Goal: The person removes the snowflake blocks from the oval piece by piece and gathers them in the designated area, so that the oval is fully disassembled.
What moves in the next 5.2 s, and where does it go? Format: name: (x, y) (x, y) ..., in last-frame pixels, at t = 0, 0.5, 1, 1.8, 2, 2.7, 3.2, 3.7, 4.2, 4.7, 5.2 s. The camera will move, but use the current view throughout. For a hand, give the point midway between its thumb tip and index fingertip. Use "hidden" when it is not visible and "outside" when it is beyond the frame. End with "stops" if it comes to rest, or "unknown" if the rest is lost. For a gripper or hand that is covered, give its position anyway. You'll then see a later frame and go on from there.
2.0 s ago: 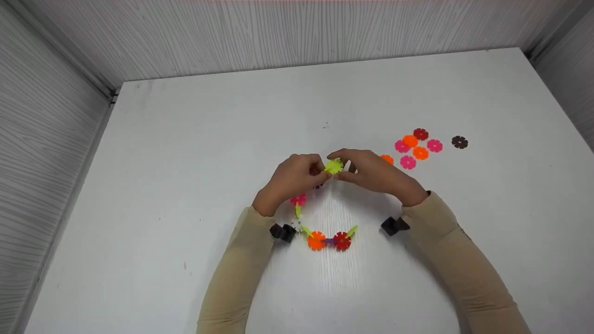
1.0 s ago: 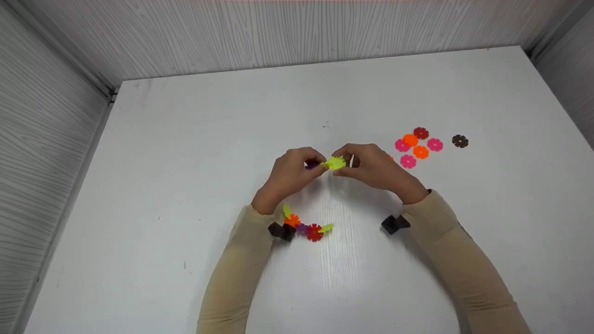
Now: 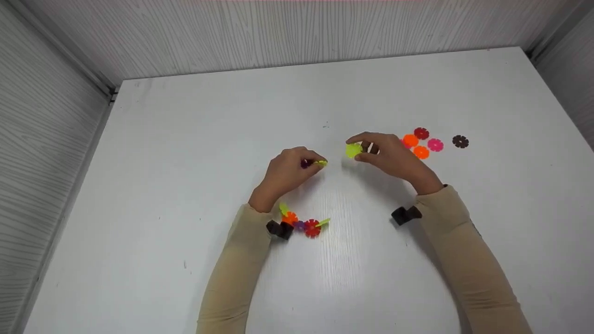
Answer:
chain of interlocked snowflake blocks: (290, 219) (292, 221) (293, 220) (292, 221) (293, 221) (295, 223) (301, 222) stops
neon yellow snowflake block: (354, 150) (375, 150) (393, 168) (394, 172) (394, 174) (392, 177) (392, 177) (392, 177) hidden hidden hidden
neon yellow snowflake block: (321, 162) (317, 165) (311, 166) (313, 167) (313, 167) (320, 165) (329, 162) (335, 164) (339, 166) stops
purple snowflake block: (306, 163) (305, 170) (302, 170) (302, 171) (302, 171) (308, 170) (319, 167) (323, 166) (327, 168) (329, 170) (331, 171)
pink snowflake block: hidden hidden hidden hidden hidden (300, 172) (308, 169) (311, 169) (314, 170) (316, 171) (318, 173)
left hand: (319, 161) (311, 166) (303, 167) (304, 167) (305, 168) (309, 167) (319, 164) (323, 165) (325, 166) (328, 167) (329, 169)
right hand: (347, 147) (373, 143) (392, 159) (393, 164) (393, 165) (382, 147) (368, 144) (347, 155) (339, 165) (336, 171) (335, 172)

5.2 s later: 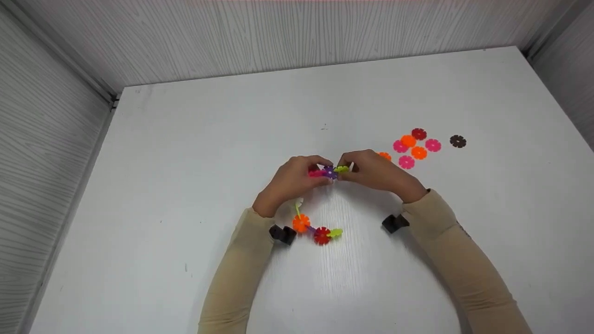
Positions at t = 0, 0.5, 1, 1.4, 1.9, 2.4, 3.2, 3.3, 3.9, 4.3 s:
right hand: (334, 173) (334, 171) (333, 168) (334, 168) (336, 168) (334, 160) stops

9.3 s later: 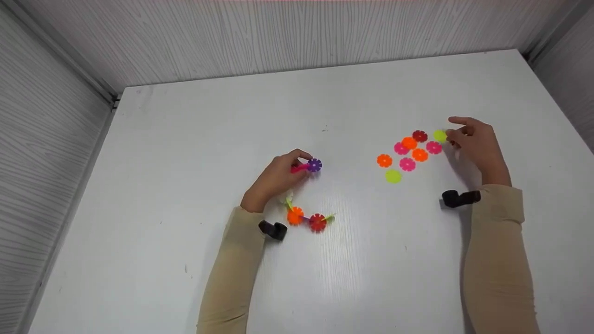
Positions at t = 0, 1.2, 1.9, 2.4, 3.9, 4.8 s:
purple snowflake block: (315, 165) (319, 169) (325, 172) (330, 173) (356, 152) (406, 144)
pink snowflake block: (301, 168) (306, 171) (311, 171) (316, 172) (314, 177) (313, 177)
left hand: (306, 162) (307, 169) (314, 169) (318, 171) (304, 169) (297, 175)
right hand: (442, 120) (377, 129) (336, 158) (326, 172) (349, 151) (399, 142)

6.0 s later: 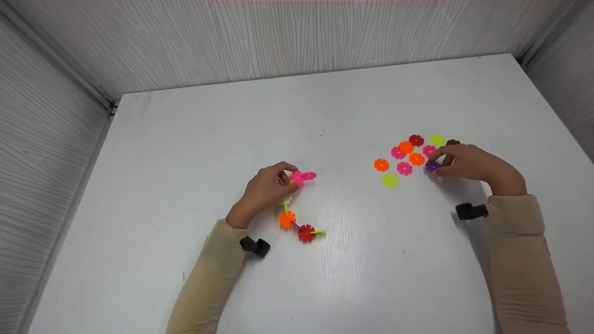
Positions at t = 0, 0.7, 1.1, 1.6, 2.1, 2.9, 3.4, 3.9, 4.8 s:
chain of interlocked snowflake blocks: (287, 219) (286, 219) (286, 220) (288, 220) (290, 220) (300, 230) (297, 230) (291, 223) (278, 216)
pink snowflake block: (310, 175) (309, 175) (309, 176) (313, 177) (321, 178) (339, 190) (344, 189) (366, 170) (400, 153)
left hand: (294, 176) (294, 175) (294, 175) (297, 176) (306, 176) (322, 186) (321, 186) (311, 180) (297, 175)
right hand: (426, 164) (428, 164) (413, 158) (379, 160) (349, 175) (332, 192) (336, 190) (357, 166) (398, 148)

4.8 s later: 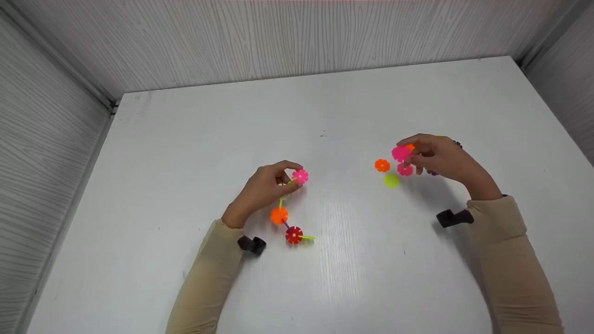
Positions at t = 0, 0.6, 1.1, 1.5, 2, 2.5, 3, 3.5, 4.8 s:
pink snowflake block: (401, 153) (427, 149) (441, 154) (450, 158) stops
left hand: (298, 175) (297, 176) (297, 176) (297, 176) (297, 177) (297, 177) (299, 178) (295, 181) (314, 195)
right hand: (399, 148) (424, 144) (439, 148) (447, 151) (447, 154) (447, 154) (437, 141) (381, 154) (326, 193)

